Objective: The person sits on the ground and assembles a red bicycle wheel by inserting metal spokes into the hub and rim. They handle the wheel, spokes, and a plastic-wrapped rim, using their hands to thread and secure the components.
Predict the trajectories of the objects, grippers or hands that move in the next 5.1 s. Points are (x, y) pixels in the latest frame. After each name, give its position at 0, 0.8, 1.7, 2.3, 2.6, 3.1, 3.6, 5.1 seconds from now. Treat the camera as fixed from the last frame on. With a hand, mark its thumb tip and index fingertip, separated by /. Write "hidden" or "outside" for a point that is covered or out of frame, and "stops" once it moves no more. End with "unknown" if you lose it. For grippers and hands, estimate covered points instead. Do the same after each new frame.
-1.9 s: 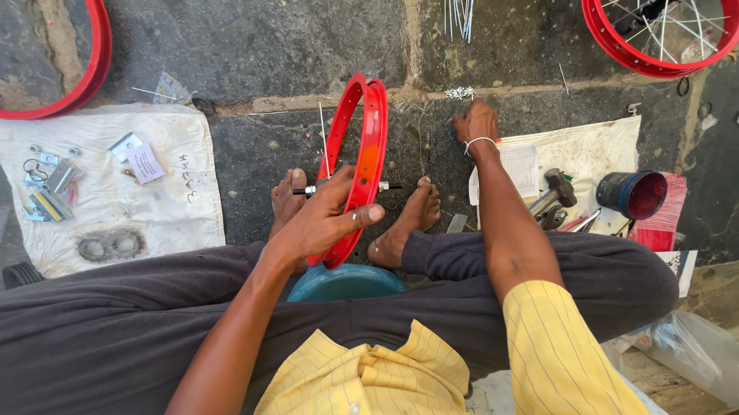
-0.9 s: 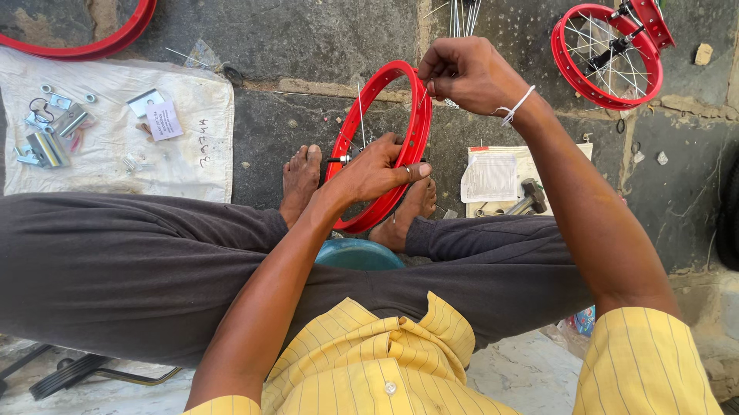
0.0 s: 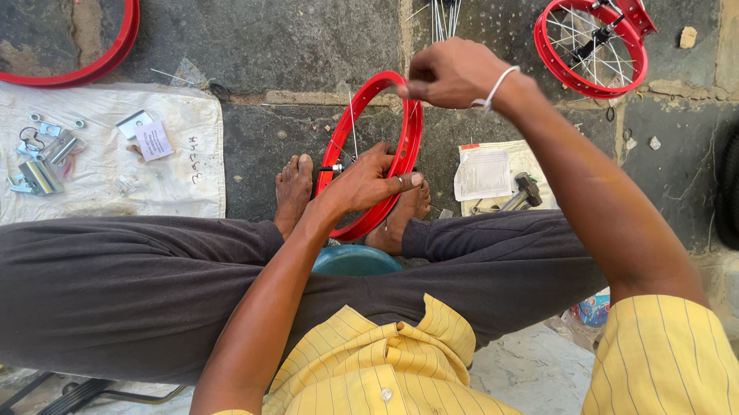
red wheel rim with black hub: (368, 156) (368, 145) (369, 120) (365, 136) (360, 139) (359, 140) (360, 142) (349, 138)
left hand: (420, 178)/(398, 185) (413, 170)/(397, 171) (408, 133)/(386, 142) (420, 145)/(414, 144) (420, 147)/(406, 153) (417, 147)/(400, 158) (417, 155)/(401, 162) (387, 138)/(376, 147)
right hand: (399, 88)/(428, 93) (445, 33)/(455, 51) (465, 62)/(465, 57) (417, 146)/(411, 131) (412, 146)/(409, 130) (402, 154)/(410, 142) (398, 162)/(413, 147) (376, 178)/(388, 168)

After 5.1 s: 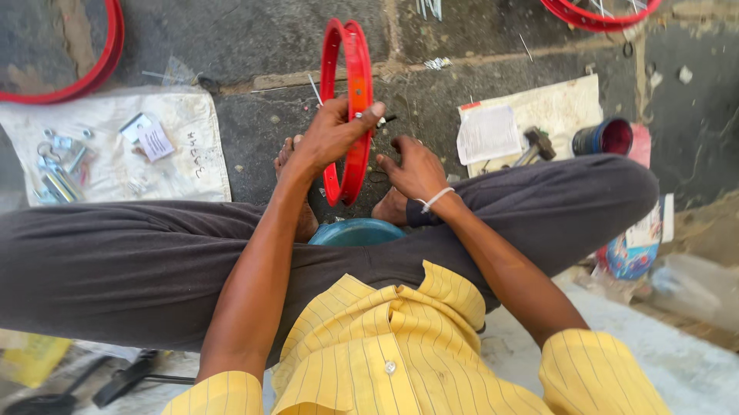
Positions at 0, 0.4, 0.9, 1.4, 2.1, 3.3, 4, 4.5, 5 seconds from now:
red wheel rim with black hub: (345, 113) (358, 67) (250, 117) (255, 120) (273, 93) (278, 80) (291, 68) (282, 68) (280, 62)
metal spoke: hidden (369, 122) (314, 123) (319, 167) (375, 70) (334, 81) (259, 78) (307, 91) (303, 89)
left hand: (383, 109)/(376, 120) (391, 79)/(380, 36) (280, 39)/(257, 44) (293, 86)/(265, 57) (274, 92)/(222, 46) (312, 124)/(237, 50) (313, 133)/(247, 77) (313, 118)/(245, 67) (298, 118)/(228, 64)
right hand: (381, 154)/(394, 142) (364, 138)/(367, 132) (335, 167)/(324, 152) (322, 181)/(315, 168) (371, 80)/(367, 66) (330, 93)/(325, 73) (224, 145)/(215, 122) (303, 99)/(315, 88) (322, 105)/(325, 100)

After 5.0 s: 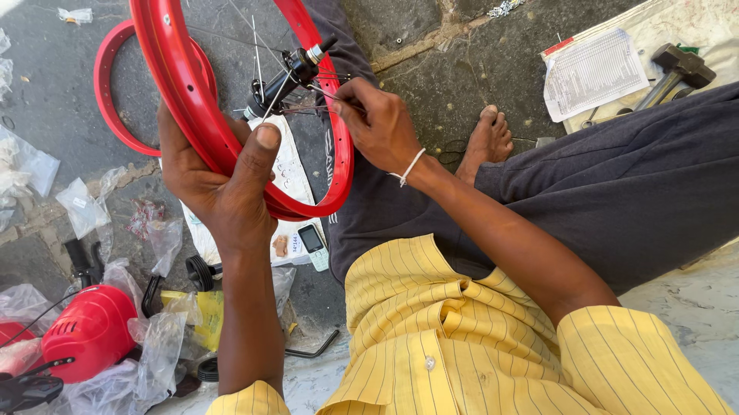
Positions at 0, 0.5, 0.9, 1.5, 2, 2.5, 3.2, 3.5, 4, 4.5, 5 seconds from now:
red wheel rim with black hub: (248, 81) (249, 77) (241, 83) (265, 89) (267, 87) (271, 88) (282, 94) (280, 99) (284, 102) (286, 101) (280, 92)
left hand: (272, 125)/(213, 95) (271, 138)/(197, 93) (264, 139)/(188, 93) (298, 143)/(233, 95) (329, 158)/(288, 123) (333, 156)/(288, 115) (333, 149)/(296, 121) (326, 145)/(288, 112) (328, 139)/(291, 115) (332, 139)/(295, 115) (322, 146)/(289, 151)
right hand: (339, 102)/(342, 97) (327, 93)/(338, 87) (324, 93)/(331, 82) (296, 114)/(287, 101) (303, 149)/(290, 113) (305, 142)/(293, 110) (333, 111)/(332, 109) (319, 126)/(312, 132) (314, 137)/(312, 141) (326, 152)/(321, 149) outside/(467, 2)

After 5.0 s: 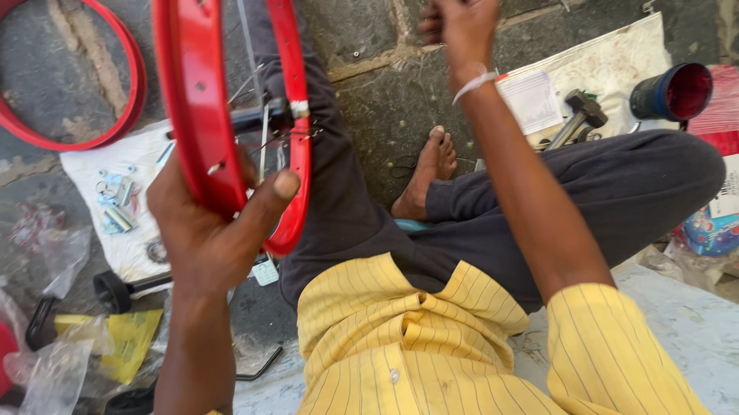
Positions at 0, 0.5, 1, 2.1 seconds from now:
red wheel rim with black hub: (237, 110) (165, 79) (204, 55) (234, 120)
left hand: (286, 173)/(245, 175) (286, 173)/(242, 163) (297, 144)/(254, 111) (323, 137)/(286, 114)
right hand: (433, 8)/(425, 23) (445, 41)/(453, 39) (456, 43)/(469, 35) (268, 126)/(205, 126)

